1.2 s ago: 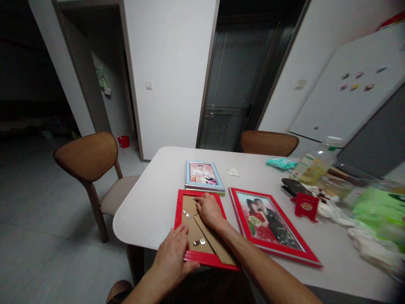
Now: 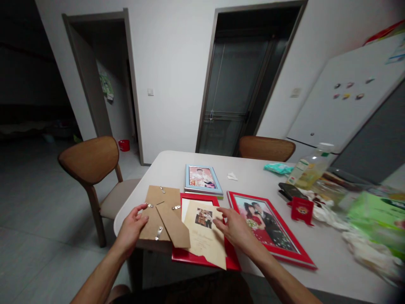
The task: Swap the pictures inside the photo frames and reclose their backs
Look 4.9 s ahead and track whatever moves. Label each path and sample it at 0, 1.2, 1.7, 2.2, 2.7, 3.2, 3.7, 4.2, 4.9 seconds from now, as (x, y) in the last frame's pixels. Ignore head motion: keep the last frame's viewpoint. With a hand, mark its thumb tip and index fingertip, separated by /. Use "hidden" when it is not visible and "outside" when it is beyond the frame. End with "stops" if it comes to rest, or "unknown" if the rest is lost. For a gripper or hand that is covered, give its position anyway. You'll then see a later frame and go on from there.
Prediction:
brown backing board with stand: (161, 217) (149, 218) stops
purple wedding photo with cream backing card: (205, 231) (202, 225) (206, 217) (174, 213) (178, 222) (178, 220) (190, 215) (208, 225) (205, 224)
left hand: (151, 215)/(148, 205) (200, 253)/(198, 232) (219, 251)/(210, 217) (163, 222)/(162, 203) (160, 233)/(161, 217) (181, 250)/(186, 224) (181, 215)/(181, 207) (193, 245)/(193, 221) (206, 263)/(203, 234)
right hand: (215, 218)/(215, 209) (220, 221)/(220, 205) (221, 209)/(216, 195) (223, 216)/(221, 204) (222, 221)/(221, 216) (190, 216)/(188, 205) (206, 210)/(200, 206) (220, 212)/(212, 204) (214, 209)/(217, 210)

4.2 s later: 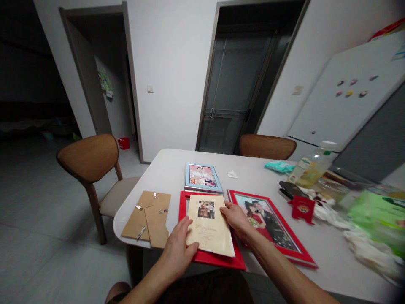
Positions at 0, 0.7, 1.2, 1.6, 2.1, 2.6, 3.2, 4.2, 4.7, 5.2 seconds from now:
brown backing board with stand: (149, 217) (149, 217) (149, 217) (149, 217) (146, 220) (199, 223) (202, 222) stops
left hand: (193, 244)/(193, 220) (206, 262)/(203, 233) (199, 266)/(202, 233) (177, 261)/(180, 228) (134, 244)/(137, 224) (191, 256)/(190, 227) (201, 259)/(197, 233) (199, 264)/(195, 241) (200, 267)/(195, 247) (199, 269)/(194, 244)
right hand: (220, 211)/(212, 203) (215, 208)/(218, 209) (215, 211)/(217, 205) (188, 216)/(186, 208) (151, 240)/(152, 216) (221, 243)/(210, 223) (217, 241)/(210, 228) (210, 249)/(200, 249) (200, 223)/(190, 218) (193, 219)/(184, 216)

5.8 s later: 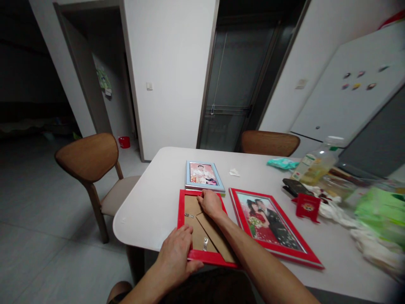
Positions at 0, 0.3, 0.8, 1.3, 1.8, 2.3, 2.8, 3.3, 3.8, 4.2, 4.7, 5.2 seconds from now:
red photo frame: (204, 225) (206, 226) (230, 215) (272, 218) (268, 217) (272, 222) stops
purple wedding photo with cream backing card: hidden hidden (226, 210) (271, 216) (265, 216) (271, 220) stops
light blue photo frame: (204, 175) (204, 175) (204, 175) (204, 175) (204, 175) (202, 179) (193, 196) (203, 226) (200, 229) (200, 227) (197, 226) (196, 225)
pink wedding photo with cream backing card: (203, 174) (203, 174) (203, 174) (203, 174) (203, 174) (202, 177) (193, 193) hidden hidden hidden hidden hidden
left hand: (199, 268)/(194, 235) (203, 270)/(204, 243) (232, 248)/(224, 237) (260, 244)/(253, 221) (229, 224)/(220, 208) (197, 206)/(192, 204) (192, 205)/(188, 195) (206, 263)/(218, 248) (199, 267)/(202, 248) (189, 268)/(191, 256) (188, 265)/(190, 247) (187, 263)/(191, 243)
right hand: (200, 196)/(201, 198) (206, 195)/(205, 197) (220, 218)/(210, 217) (287, 211)/(284, 204) (253, 200)/(250, 192) (204, 193)/(200, 190) (198, 209)/(197, 193) (220, 218)/(211, 207) (221, 227)/(217, 215) (215, 217)/(211, 216) (198, 249)/(193, 248) (185, 225)/(181, 223)

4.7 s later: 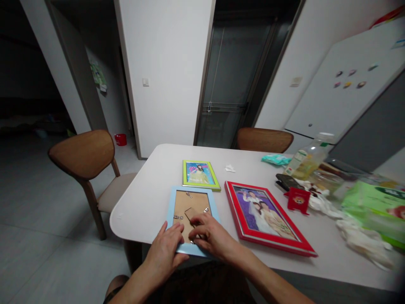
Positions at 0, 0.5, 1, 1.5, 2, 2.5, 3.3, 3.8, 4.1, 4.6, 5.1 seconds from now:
brown backing board with stand: (192, 218) (192, 218) (192, 218) (192, 217) (189, 210) (147, 212) (140, 214) stops
pink wedding photo with cream backing card: hidden hidden hidden hidden hidden (195, 217) (191, 202) (169, 214) (170, 215) (171, 198) (200, 217)
left hand: (184, 256)/(186, 240) (183, 255)/(187, 236) (184, 258)/(187, 239) (185, 257)/(187, 244) (176, 217)/(173, 205) (137, 210)/(136, 203) (190, 223)/(195, 201) (152, 227)/(150, 214) (164, 233)/(160, 212) (166, 207)/(165, 194) (184, 237)/(184, 216)
right hand: (194, 241)/(189, 241) (181, 219)/(177, 217) (179, 209)/(180, 212) (195, 224)/(195, 214) (193, 216)/(189, 204) (214, 215)/(214, 200) (214, 206)/(219, 190) (216, 216)/(215, 210) (194, 213)/(194, 198) (192, 199)/(195, 191) (213, 205)/(209, 194)

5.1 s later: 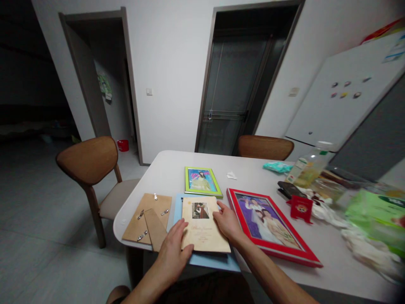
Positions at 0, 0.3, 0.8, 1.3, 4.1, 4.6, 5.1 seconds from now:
light blue photo frame: (201, 231) (201, 231) (201, 231) (201, 231) hidden hidden (217, 223)
brown backing board with stand: (150, 220) (150, 220) (150, 220) (146, 220) hidden hidden (200, 225)
left hand: (187, 244)/(187, 223) (192, 254)/(193, 233) (190, 246)/(195, 237) (133, 245)/(137, 227) unknown
right hand: (216, 213)/(211, 201) (211, 212)/(209, 204) (205, 218)/(203, 212) (149, 241)/(151, 224) unknown

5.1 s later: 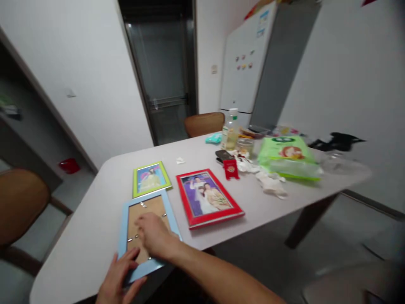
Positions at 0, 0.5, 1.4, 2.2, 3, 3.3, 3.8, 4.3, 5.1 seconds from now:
light blue photo frame: (148, 232) (142, 236) (143, 242) (145, 240) (150, 243) (149, 231) (146, 231) (156, 239) (153, 237)
left hand: (139, 279)/(137, 265) (138, 282)/(137, 267) (154, 289)/(156, 259) (153, 285)/(158, 257) (136, 222)/(137, 214) (144, 202)/(144, 197) (143, 198)/(142, 196) (140, 205)/(142, 200) (167, 273)/(172, 247)
right hand: (138, 230)/(136, 228) (141, 206)/(143, 207) (148, 207)/(147, 207) (141, 206)/(144, 202) (143, 208)/(147, 207) (145, 201)/(149, 197) (144, 202)/(148, 198) (146, 205)/(149, 204) (155, 209)/(153, 207)

